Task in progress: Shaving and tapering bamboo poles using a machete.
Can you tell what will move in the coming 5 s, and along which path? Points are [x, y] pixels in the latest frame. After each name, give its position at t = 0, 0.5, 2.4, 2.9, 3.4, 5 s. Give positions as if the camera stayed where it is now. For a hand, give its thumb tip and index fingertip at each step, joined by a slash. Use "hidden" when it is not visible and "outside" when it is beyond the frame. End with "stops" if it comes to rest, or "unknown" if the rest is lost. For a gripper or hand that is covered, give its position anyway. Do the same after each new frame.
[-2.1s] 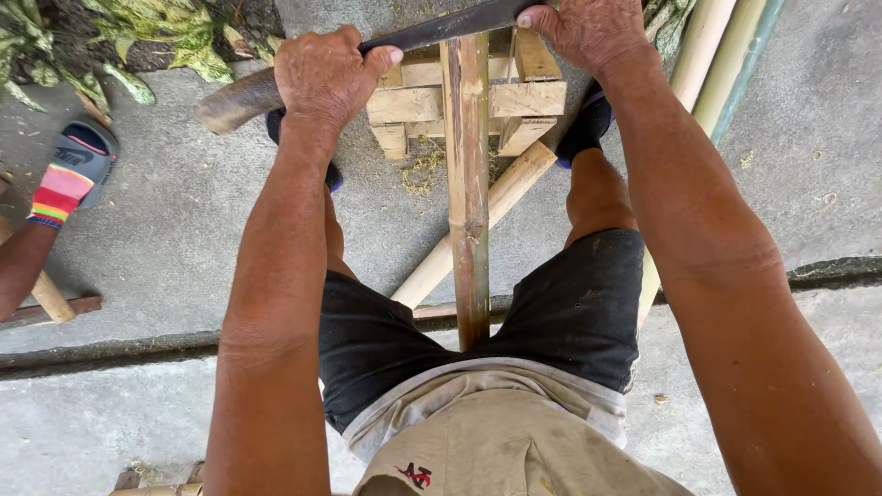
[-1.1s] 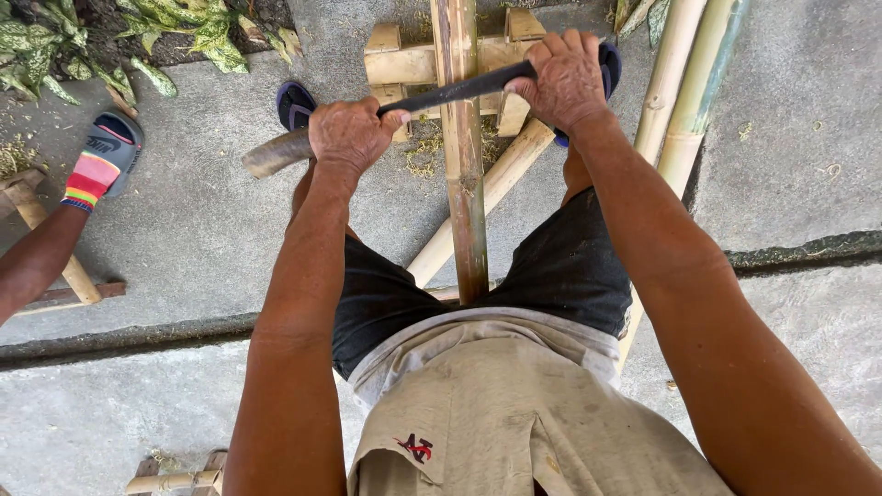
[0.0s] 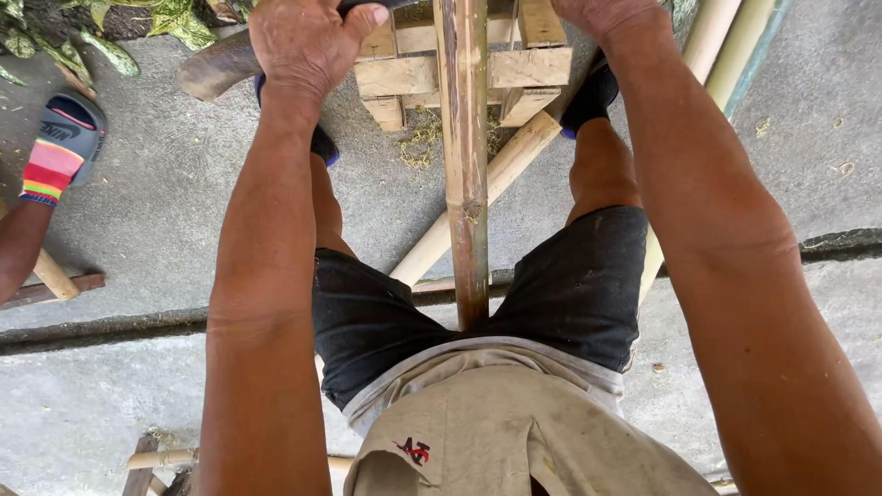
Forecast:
machete with wooden handle: [375, 3] [402, 72] outside outside [415, 8] [426, 151]
left hand: [389, 18]/[340, 23] [389, 90]/[341, 98] outside/[366, 10] outside/[375, 3] [411, 20]/[374, 19] [423, 162]/[384, 173]
right hand: [512, 32]/[539, 14] [511, 61]/[543, 29] unknown

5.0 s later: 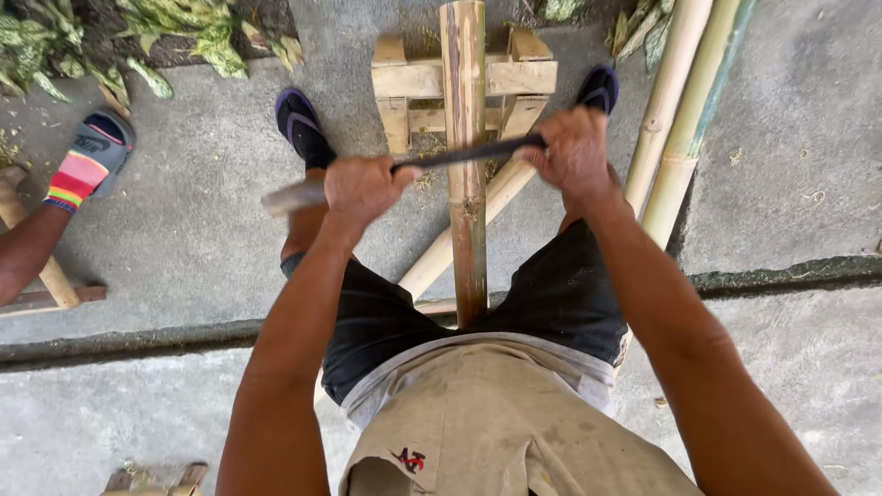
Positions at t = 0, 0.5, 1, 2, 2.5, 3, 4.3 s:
machete with wooden handle: [425, 163] [427, 30] [427, 56] [433, 170] [432, 203] [424, 68] [423, 196]
left hand: [421, 171]/[385, 184] [418, 45]/[378, 60] [419, 68]/[381, 83] [430, 180]/[394, 192] [429, 204]/[395, 214] [413, 81]/[374, 97] [420, 199]/[382, 211]

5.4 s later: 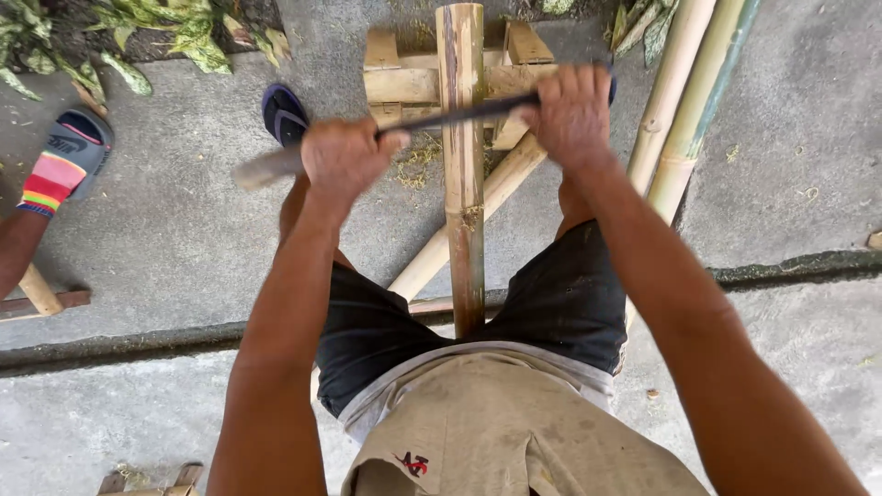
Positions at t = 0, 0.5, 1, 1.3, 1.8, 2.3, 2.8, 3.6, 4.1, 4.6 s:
machete with wooden handle: [416, 124] [404, 25] [413, 65] [408, 143] [402, 192] [374, 64] [382, 120] [385, 165] [372, 54] [396, 121]
left hand: [408, 133]/[366, 155] [403, 34]/[356, 42] [405, 79]/[362, 95] [402, 158]/[361, 169] [393, 201]/[364, 206] [366, 85]/[339, 99] [368, 136]/[340, 147] [370, 177]/[341, 191] [375, 71]/[342, 77] [373, 142]/[346, 156]
right hand: [511, 106]/[549, 91] [518, 14]/outside [509, 48]/[543, 19] [499, 125]/[537, 101] [488, 183]/[513, 150] [460, 33]/[489, 20] [454, 93]/[485, 54] [475, 143]/[498, 121] unknown

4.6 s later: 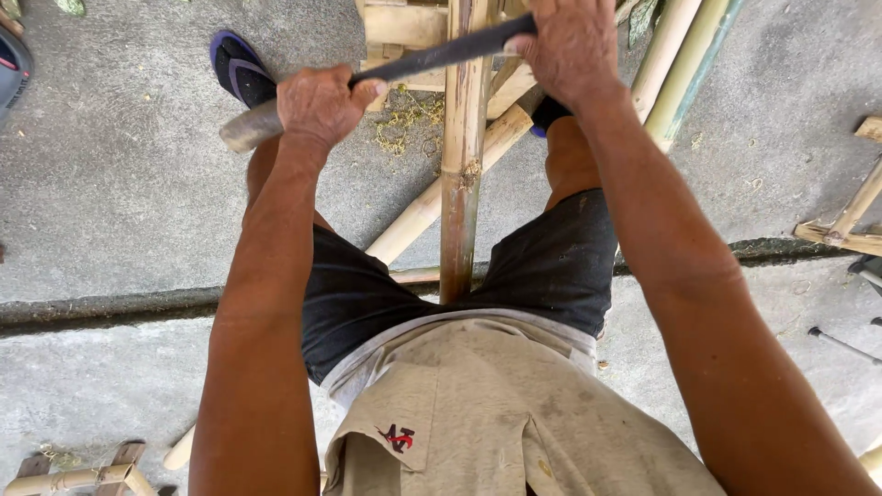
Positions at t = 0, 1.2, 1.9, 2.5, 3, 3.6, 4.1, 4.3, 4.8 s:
machete with wooden handle: [411, 65] [440, 52] [446, 71] [434, 126] [441, 127] [440, 68] [441, 117] [440, 152] [418, 126]
left hand: [382, 87]/[346, 103] [351, 98]/[342, 89] [348, 120]/[339, 108] [359, 155]/[349, 137] [367, 143]/[359, 144] [364, 93]/[357, 85] [362, 136]/[359, 129] [362, 163]/[358, 159] [374, 150]/[343, 158]
right hand: [507, 44]/[531, 31] [565, 17]/outside [553, 77]/[595, 61] [532, 106]/[561, 79] [547, 116]/[582, 104] [558, 60]/[581, 39] [547, 114]/[579, 99] [539, 148]/[569, 137] [497, 120]/[526, 101]

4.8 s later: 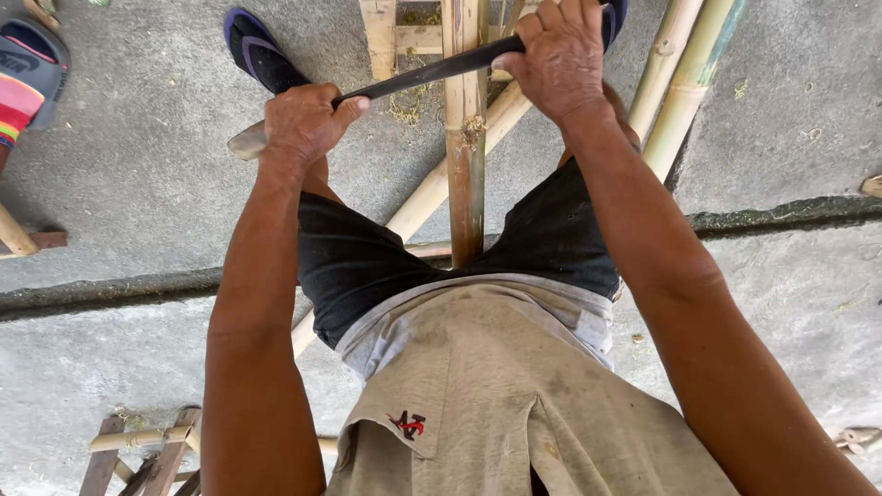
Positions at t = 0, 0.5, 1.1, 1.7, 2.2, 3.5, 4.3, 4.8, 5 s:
machete with wooden handle: [413, 79] [402, 97] [391, 89] [385, 63] [385, 48] [364, 119] [370, 72] [388, 72] [424, 54]
left hand: [368, 107]/[340, 120] [363, 118]/[328, 133] [352, 113]/[319, 123] [341, 93]/[314, 106] [342, 91]/[318, 114] [325, 133]/[300, 144] [336, 106]/[300, 126] [351, 96]/[314, 122] [394, 90]/[368, 119]
right hand: [499, 65]/[533, 41] [481, 78]/[514, 58] [482, 74]/[512, 51] [471, 33]/outside [469, 11]/outside [465, 95]/[475, 73] [477, 37]/[484, 21] [510, 17]/outside outside

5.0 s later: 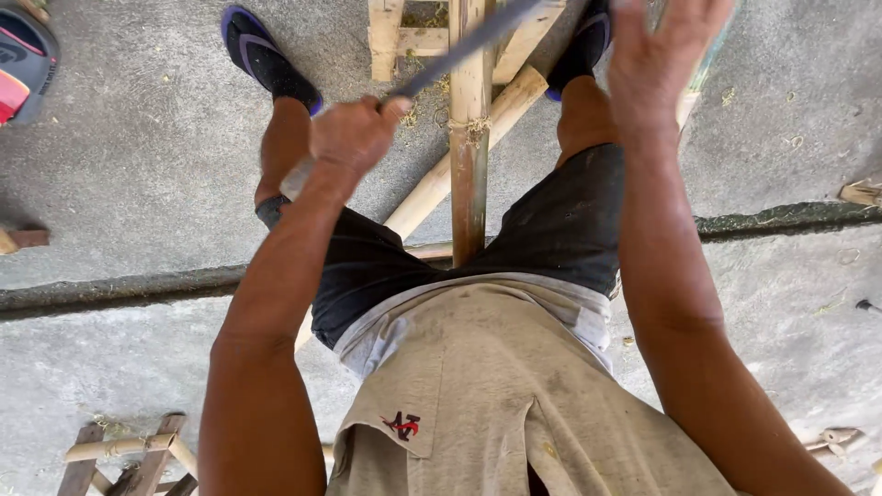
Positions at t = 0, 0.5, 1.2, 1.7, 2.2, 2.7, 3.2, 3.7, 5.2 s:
machete with wooden handle: [430, 73] [450, 127] [386, 126] [376, 106] [370, 127] [371, 130] [364, 108] [364, 119] [385, 100]
left hand: [400, 108]/[371, 134] [422, 138]/[386, 152] [341, 146]/[303, 153] [345, 147]/[308, 151] [341, 136]/[304, 141] [335, 139]/[305, 139] [330, 122]/[299, 126] [328, 129]/[300, 130] [331, 137]/[298, 144]
right hand: outside [552, 81]/[574, 39] [501, 94]/[521, 78] [508, 82]/[525, 72] [495, 104]/[518, 89] [495, 97]/[514, 85] [473, 97]/[493, 78] [481, 107]/[504, 94] [497, 83]/[510, 57]

